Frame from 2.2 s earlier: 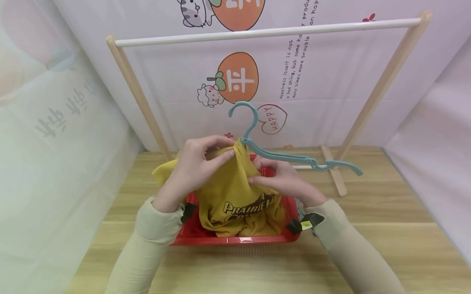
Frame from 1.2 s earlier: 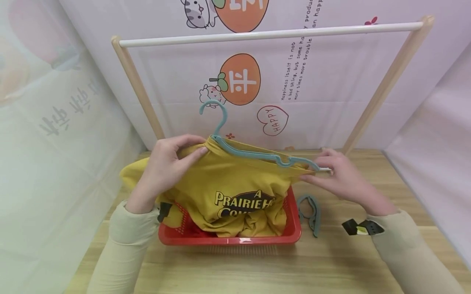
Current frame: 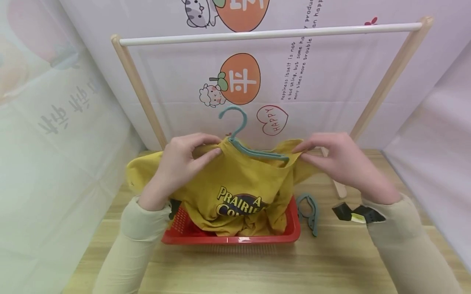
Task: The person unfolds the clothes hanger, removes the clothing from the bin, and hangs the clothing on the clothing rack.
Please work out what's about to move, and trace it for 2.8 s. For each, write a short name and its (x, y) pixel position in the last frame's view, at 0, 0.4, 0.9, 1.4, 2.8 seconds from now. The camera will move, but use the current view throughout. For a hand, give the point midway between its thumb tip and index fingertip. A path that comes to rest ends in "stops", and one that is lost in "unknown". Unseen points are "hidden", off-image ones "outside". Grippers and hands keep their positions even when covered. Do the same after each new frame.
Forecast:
yellow printed T-shirt: (237, 191) (239, 191) (241, 191) (242, 191) (250, 172)
teal folding clothes hanger: (232, 139) (228, 132) (236, 130) (255, 123) (309, 99)
left hand: (225, 147) (224, 142) (231, 141) (219, 142) (144, 124)
right hand: (301, 156) (284, 143) (278, 149) (288, 147) (336, 129)

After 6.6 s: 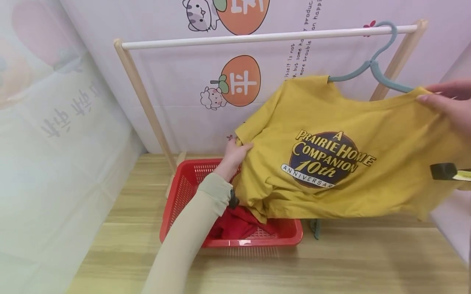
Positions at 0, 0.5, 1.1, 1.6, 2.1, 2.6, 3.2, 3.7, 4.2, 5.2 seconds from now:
yellow printed T-shirt: (331, 147) (332, 146) (330, 142) (330, 142) (329, 142) (334, 135) stops
left hand: (253, 138) (234, 128) (193, 184) (192, 208) stops
right hand: (429, 90) (420, 97) (368, 120) (293, 179) (286, 180) (319, 144) (330, 154) (297, 171) (302, 140) (348, 186)

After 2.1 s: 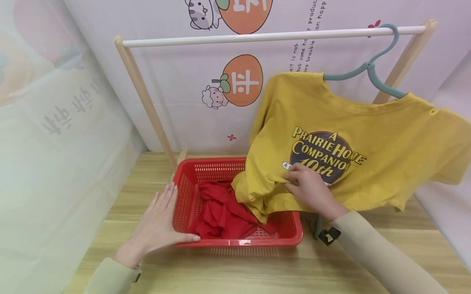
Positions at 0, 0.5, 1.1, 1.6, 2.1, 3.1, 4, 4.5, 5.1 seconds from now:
yellow printed T-shirt: (331, 144) (336, 137) stops
teal folding clothes hanger: (318, 225) (318, 225) (318, 225) (318, 225) (318, 225) (318, 225) (318, 225) (318, 225) (319, 212)
right hand: (287, 181) (321, 146) (332, 156) (298, 172) (303, 140) (349, 188) (284, 188) (287, 195) (317, 207)

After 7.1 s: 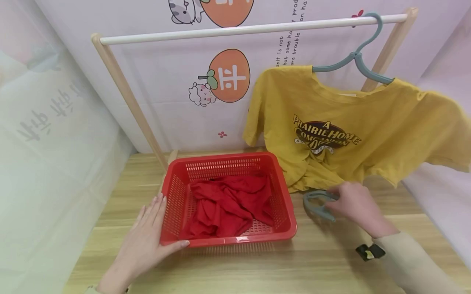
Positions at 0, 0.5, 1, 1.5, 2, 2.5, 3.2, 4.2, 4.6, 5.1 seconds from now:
teal folding clothes hanger: (320, 203) (315, 180) (277, 177) (253, 183) (246, 192) (240, 187) (231, 164) (238, 157) (242, 153) (239, 150)
right hand: (330, 201) (328, 177) (291, 173) (266, 179) (254, 188) (255, 181) (285, 164) (288, 158) (289, 161) (292, 155)

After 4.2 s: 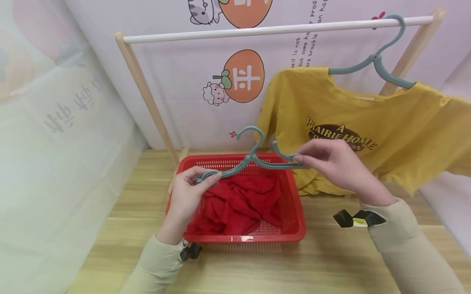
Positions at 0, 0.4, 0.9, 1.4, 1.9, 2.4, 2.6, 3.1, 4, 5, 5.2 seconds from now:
teal folding clothes hanger: (252, 156) (256, 153) (254, 150) (252, 145) (245, 135) (252, 141) (250, 141) (251, 148) (271, 128) (287, 136) (289, 140)
left hand: (222, 173) (224, 169) (223, 166) (220, 163) (216, 157) (221, 159) (220, 159) (223, 165) (200, 153) (212, 155) (218, 158)
right hand: (301, 160) (302, 163) (306, 157) (321, 137) (332, 141) (318, 151) (313, 156) (313, 163) (325, 154) (295, 145) (292, 140)

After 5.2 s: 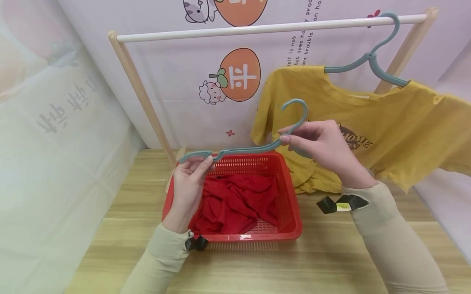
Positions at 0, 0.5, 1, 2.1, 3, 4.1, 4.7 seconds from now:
teal folding clothes hanger: (285, 139) (293, 145) (295, 151) (300, 156) (320, 148) (319, 149) (301, 153)
red garment: (235, 203) (235, 203) (235, 203) (235, 199) (225, 190) stops
left hand: (214, 157) (212, 164) (208, 177) (216, 177) (200, 150) (208, 156) (227, 161)
right hand: (287, 138) (296, 142) (299, 149) (304, 153) (323, 145) (323, 147) (306, 150)

